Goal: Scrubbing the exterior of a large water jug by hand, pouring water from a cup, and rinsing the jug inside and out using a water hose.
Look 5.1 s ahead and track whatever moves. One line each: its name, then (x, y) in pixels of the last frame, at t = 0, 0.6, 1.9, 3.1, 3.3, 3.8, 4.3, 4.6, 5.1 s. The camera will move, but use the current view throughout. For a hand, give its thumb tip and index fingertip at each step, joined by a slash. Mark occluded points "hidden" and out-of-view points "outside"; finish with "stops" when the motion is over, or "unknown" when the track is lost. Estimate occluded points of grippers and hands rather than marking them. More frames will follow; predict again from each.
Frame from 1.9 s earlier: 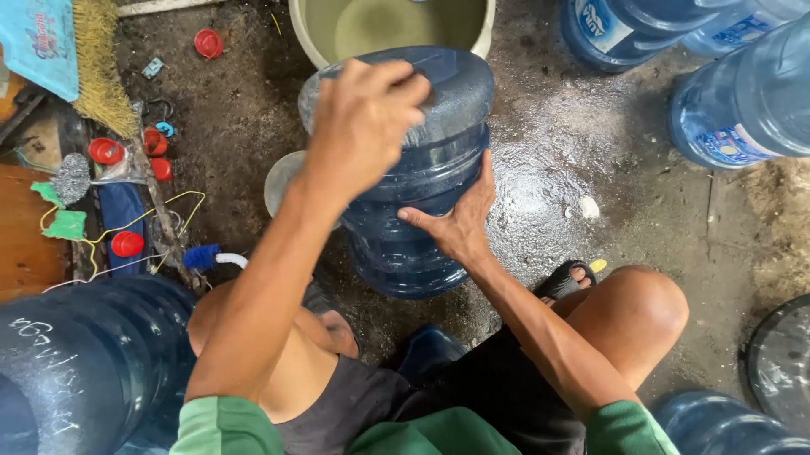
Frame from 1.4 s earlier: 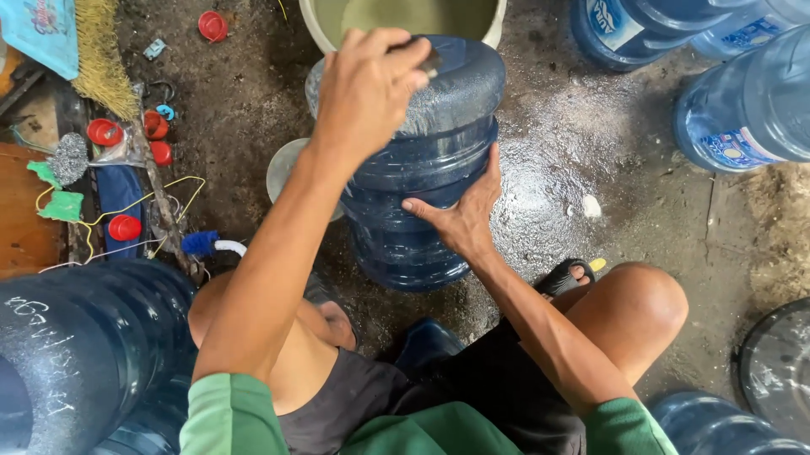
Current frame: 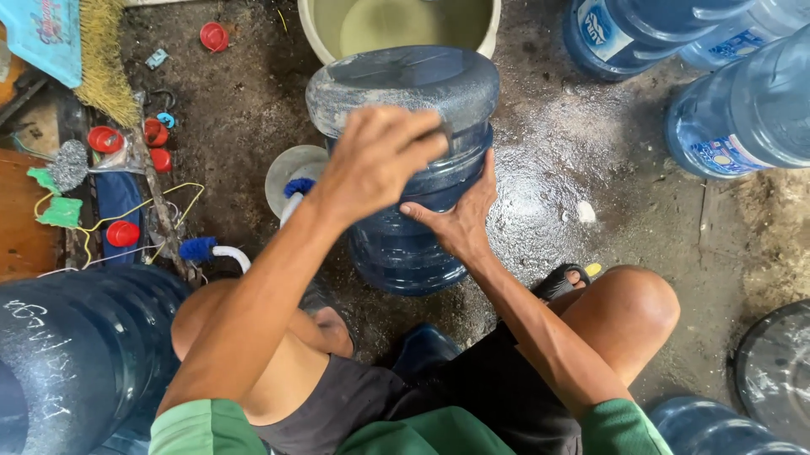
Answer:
small hand scrub brush: (428, 133) (396, 76) (456, 128) (424, 77) (422, 78) (411, 78) (388, 70) (396, 72) (407, 93)
left hand: (434, 155)/(446, 140) (406, 81)/(409, 59) (449, 147)/(479, 139) (431, 92)/(437, 66) (429, 99)/(434, 71) (423, 96)/(428, 74) (402, 74)/(401, 55) (411, 90)/(413, 66) (422, 118)/(422, 90)

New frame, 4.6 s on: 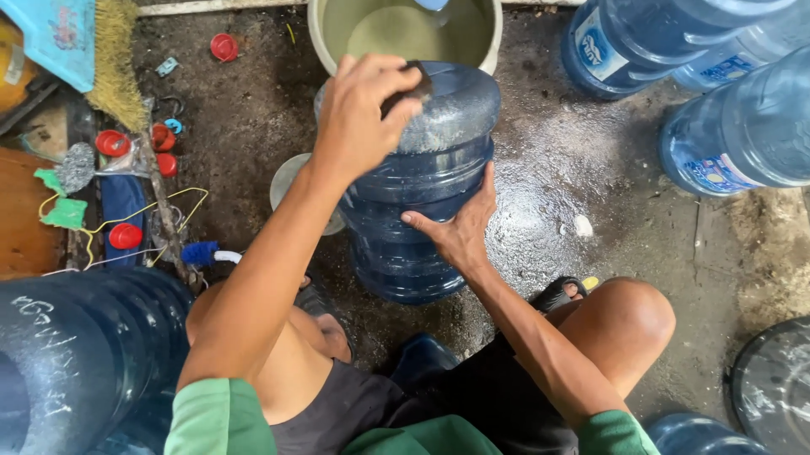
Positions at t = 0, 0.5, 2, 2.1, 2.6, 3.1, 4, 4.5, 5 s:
small hand scrub brush: (404, 86) (414, 106) (312, 118) (320, 142) (339, 185) (387, 92) (417, 111) (362, 90) (389, 130)
left hand: (418, 104)/(420, 81) (427, 130)/(428, 103) (307, 93)/(282, 80) (311, 115)/(294, 122) (332, 161)/(326, 172) (400, 97)/(392, 77) (410, 132)/(426, 89) (371, 111)/(362, 59) (412, 157)/(405, 113)
right hand: (403, 218)/(494, 160) (408, 216)/(496, 164) (490, 169)/(504, 151) (496, 158)/(493, 142) (406, 226)/(502, 168) (401, 227)/(496, 176) (420, 219)/(508, 168) (410, 223)/(501, 172) (419, 221)/(504, 169)

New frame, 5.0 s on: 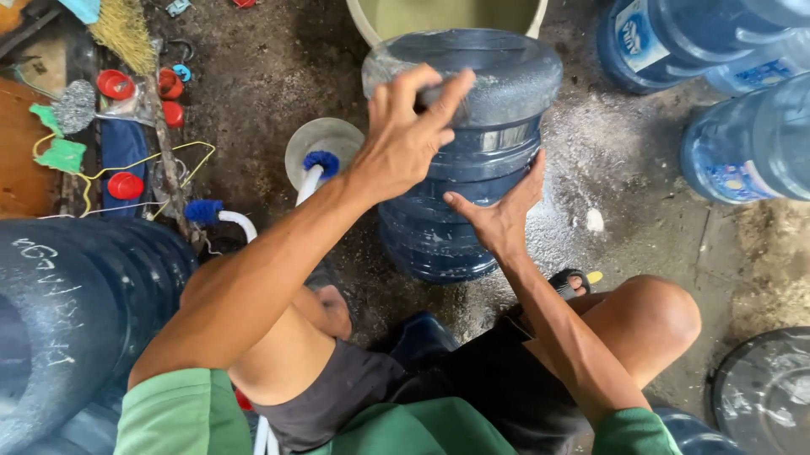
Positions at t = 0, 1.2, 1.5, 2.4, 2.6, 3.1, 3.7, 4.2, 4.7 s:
small hand scrub brush: (437, 96) (479, 105) (384, 57) (470, 92) (442, 52) (471, 65) (472, 74) (481, 122) (461, 64)
left hand: (452, 129)/(463, 77) (490, 115)/(484, 71) (391, 60)/(366, 27) (469, 113)/(487, 82) (441, 55)/(451, 27) (479, 72)/(482, 54) (481, 93)/(491, 64) (477, 137)/(498, 125) (468, 93)/(480, 58)
right hand: (451, 198)/(546, 152) (437, 201)/(535, 156) (442, 201)/(539, 156) (440, 198)/(539, 154) (432, 200)/(532, 154) (438, 198)/(534, 151) (446, 198)/(540, 148) stops

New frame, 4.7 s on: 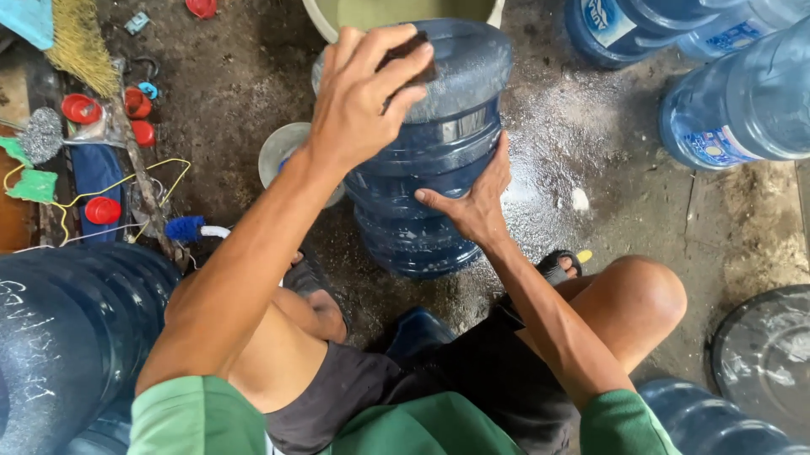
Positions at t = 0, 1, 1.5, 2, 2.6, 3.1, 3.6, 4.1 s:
small hand scrub brush: (410, 59) (317, 148) (376, 52) (428, 92) (413, 73) (425, 112) (425, 116) (402, 125)
left hand: (422, 88)/(426, 52) (310, 105)/(303, 117) (386, 60)/(367, 24) (440, 121)/(452, 80) (416, 92)/(423, 56) (418, 133)/(445, 100) (437, 131)/(455, 107) (403, 146)/(416, 116)
right hand: (420, 195)/(508, 135) (419, 190)/(491, 139) (407, 198)/(494, 136) (410, 199)/(494, 135) (409, 198)/(495, 136) (406, 198)/(494, 127) stops

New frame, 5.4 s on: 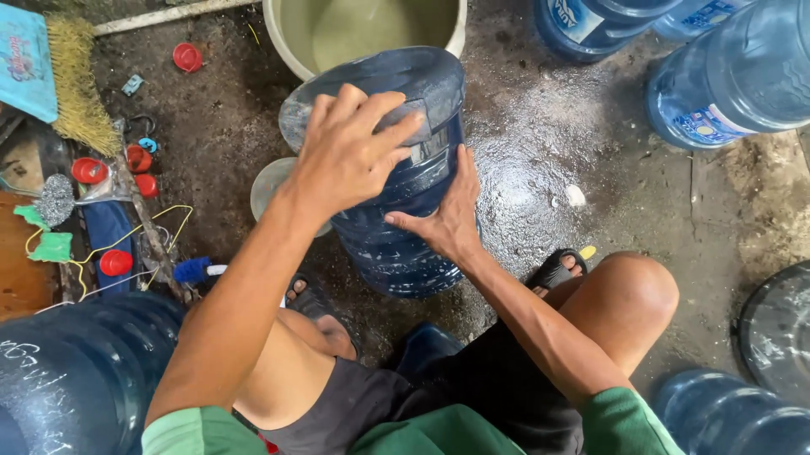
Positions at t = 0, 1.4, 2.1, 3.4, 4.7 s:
small hand scrub brush: (404, 124) (404, 96) (438, 95) (250, 121) (408, 134)
left hand: (401, 150)/(415, 121) (425, 117)/(436, 87) (416, 119)/(421, 90) (312, 107)/(288, 71) (391, 149)/(418, 128)
right hand: (390, 218)/(466, 148) (383, 222)/(464, 141) (388, 217)/(464, 150) (407, 194)/(469, 135) (386, 217)/(469, 149)

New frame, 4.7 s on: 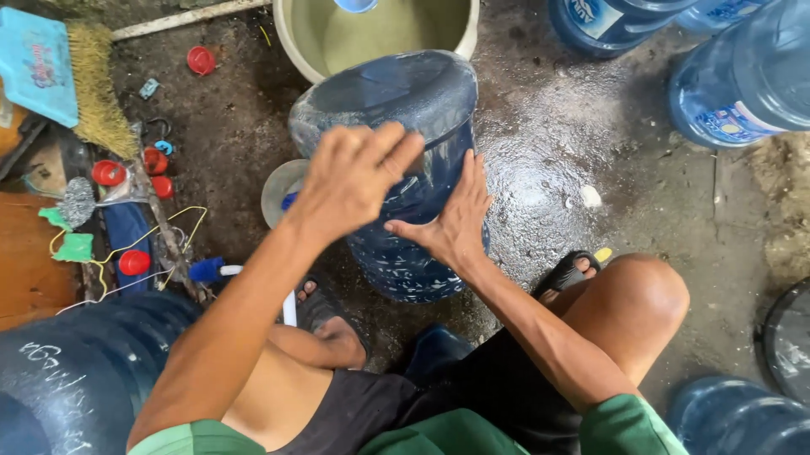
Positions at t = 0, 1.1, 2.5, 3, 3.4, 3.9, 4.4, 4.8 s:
large blue water jug: (396, 174) (402, 176) (403, 183) (398, 187) (397, 179) (386, 188) (382, 174) (389, 139)
small hand scrub brush: (402, 154) (435, 103) (465, 129) (266, 181) (307, 222) (294, 225) hidden hidden
light blue plastic cup: (356, 4) (356, 4) (356, 4) (356, 4) (356, 4) (356, 4) (356, 4) (356, 23)
left hand: (393, 159)/(419, 138) (421, 115)/(424, 85) (434, 139)/(450, 111) (279, 160)/(269, 137) (319, 211)/(310, 208) (270, 112)/(284, 107) (334, 25)/(317, 47) (342, 48)/(328, 28)
right hand: (391, 223)/(475, 154) (382, 231)/(474, 152) (389, 224)/(472, 154) (389, 228)/(474, 153) (396, 224)/(476, 146) (387, 234)/(455, 143) (399, 229)/(477, 157) (402, 202)/(480, 128)

